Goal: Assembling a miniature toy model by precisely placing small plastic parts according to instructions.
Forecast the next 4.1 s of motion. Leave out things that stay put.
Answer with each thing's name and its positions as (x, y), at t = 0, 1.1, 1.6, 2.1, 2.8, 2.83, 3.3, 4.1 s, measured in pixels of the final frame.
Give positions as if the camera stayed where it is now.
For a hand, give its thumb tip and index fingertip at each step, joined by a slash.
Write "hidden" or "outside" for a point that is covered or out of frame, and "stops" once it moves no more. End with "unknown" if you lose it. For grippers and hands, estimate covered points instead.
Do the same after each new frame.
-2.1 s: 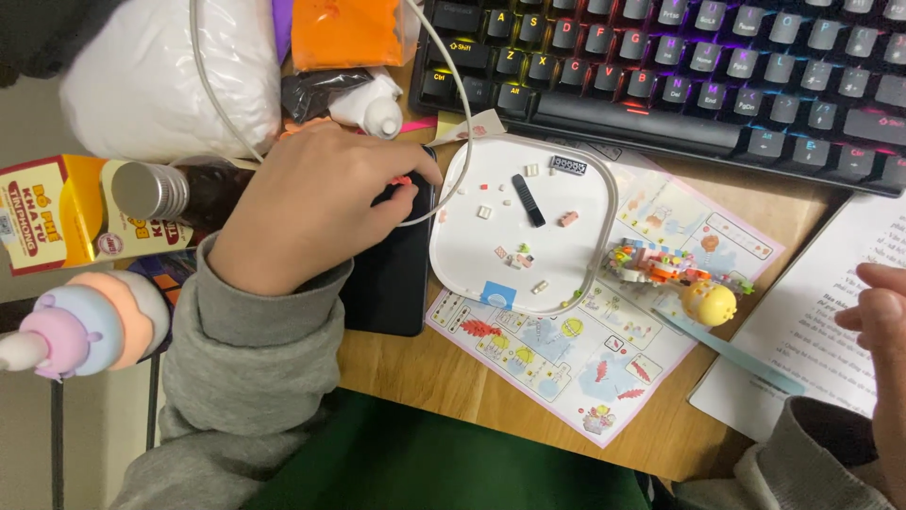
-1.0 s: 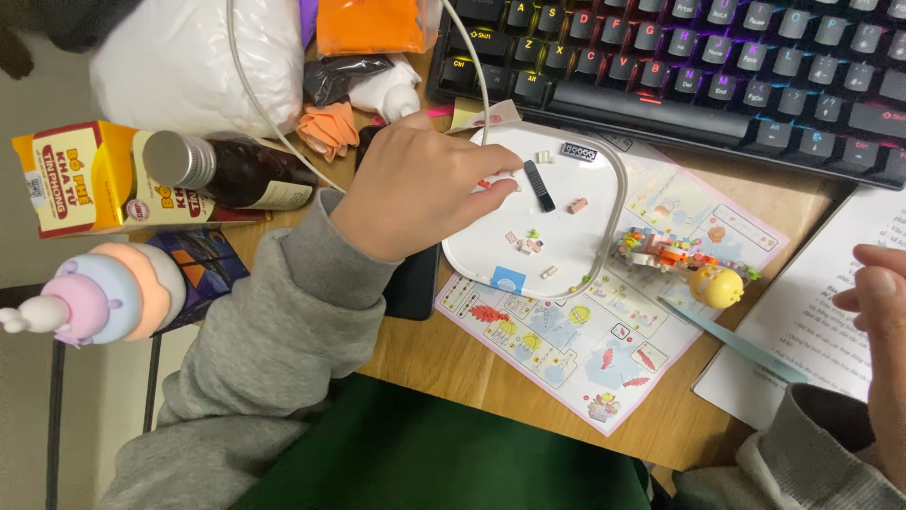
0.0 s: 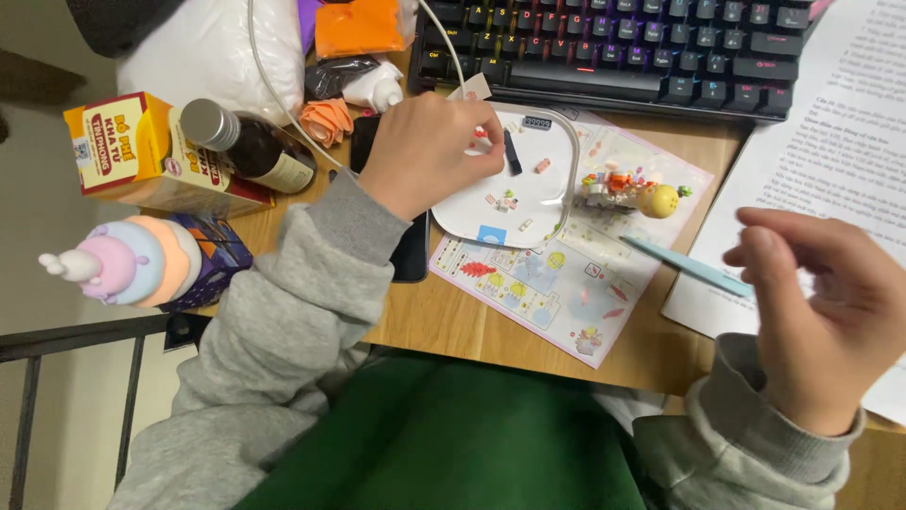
red leaf-shaped plastic piece: (480, 135) (507, 257) (535, 238) (546, 238) (549, 259) (550, 259) hidden hidden
left hand: (489, 148)/(490, 146) (556, 236)/(577, 224) (524, 251)/(532, 238) (533, 254)/(528, 225) (534, 266)/(538, 237) (534, 269)/(536, 240) (487, 309)/(496, 296) (534, 417)/(535, 420)
right hand: (757, 223)/(749, 219) (592, 228)/(582, 228) (562, 251)/(557, 249) (565, 243)/(556, 242) (563, 261)/(550, 261) (561, 264)/(550, 264) (501, 311)/(497, 309) (543, 411)/(544, 412)

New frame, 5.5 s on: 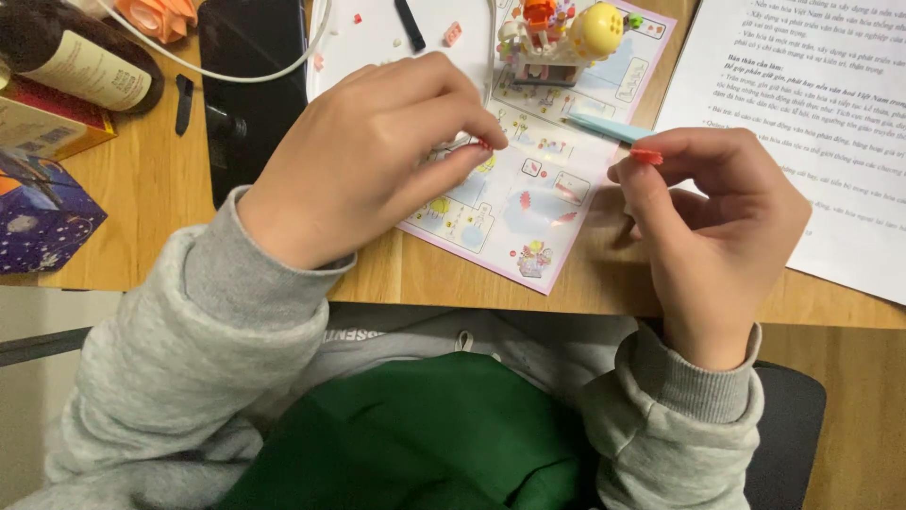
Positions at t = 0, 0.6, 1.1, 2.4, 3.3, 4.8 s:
red leaf-shaped plastic piece: (646, 156) (640, 132) (638, 150) (629, 145) (628, 88) (612, 114)
red leaf-shaped plastic piece: (484, 144) (499, 114) (501, 165) (482, 169) (482, 169) hidden
miniature brick model with yellow figure: (561, 40) (561, 40) (561, 40) (563, 42) (584, 39) (586, 57)
left hand: (486, 142)/(490, 141) (503, 125)/(514, 97) (508, 168)/(505, 157) (556, 84)/outside (589, 98)/(548, 74) (589, 111)/(587, 49)
right hand: (636, 154)/(648, 156) (616, 150)/(647, 125) (618, 155)/(628, 153) (608, 149)/(619, 143) (642, 98)/(651, 97) (646, 103)/(672, 99)

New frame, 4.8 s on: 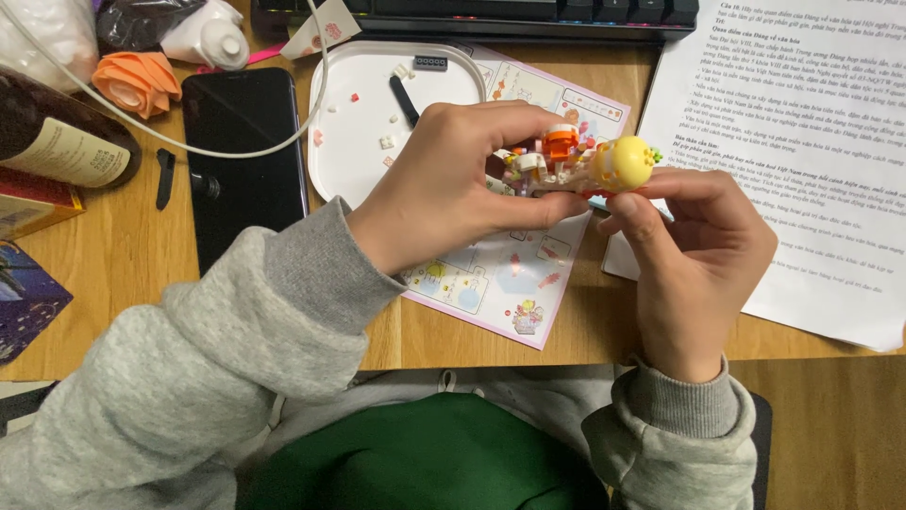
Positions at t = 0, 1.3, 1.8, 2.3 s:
red leaf-shaped plastic piece: (599, 207) (579, 163) (577, 165) hidden
red leaf-shaped plastic piece: hidden (469, 260) (520, 245) (567, 173)
miniature brick model with yellow figure: (578, 164) (551, 138) (548, 145) (544, 143)
left hand: (581, 206)/(576, 155) (539, 182)/(546, 119) (462, 145)/(508, 71) (530, 185)/(544, 103)
right hand: (622, 193)/(642, 189) (491, 262)/(486, 252) (520, 254)/(526, 254) (571, 161)/(595, 163)

